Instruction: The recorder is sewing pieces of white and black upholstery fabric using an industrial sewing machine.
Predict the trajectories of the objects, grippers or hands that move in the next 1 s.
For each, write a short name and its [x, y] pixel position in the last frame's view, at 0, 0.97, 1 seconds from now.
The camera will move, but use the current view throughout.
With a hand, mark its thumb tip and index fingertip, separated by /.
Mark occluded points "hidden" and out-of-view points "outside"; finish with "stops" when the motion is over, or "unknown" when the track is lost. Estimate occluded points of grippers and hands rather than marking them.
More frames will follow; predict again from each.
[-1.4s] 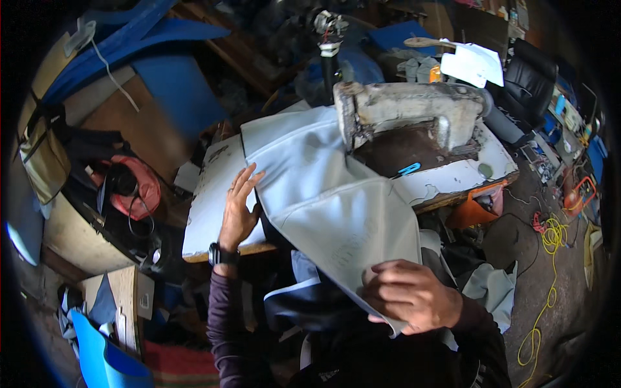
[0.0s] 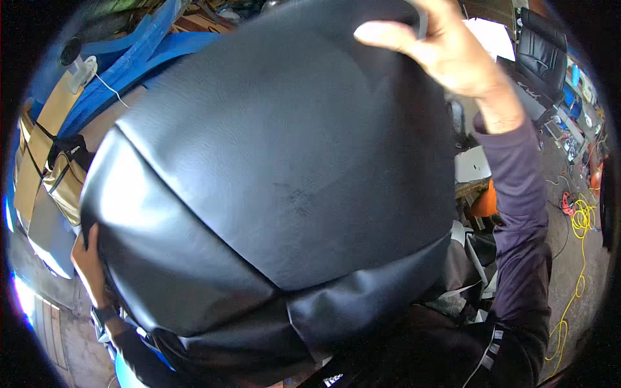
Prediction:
black vinyl upholstery cover with white backing: [267, 199] [307, 207] [309, 209]
left hand: [89, 228]/[89, 229] [281, 158]/[276, 150] [281, 158]/[273, 151]
right hand: [362, 33]/[352, 19] [359, 275]/[352, 263] [369, 287]/[363, 277]

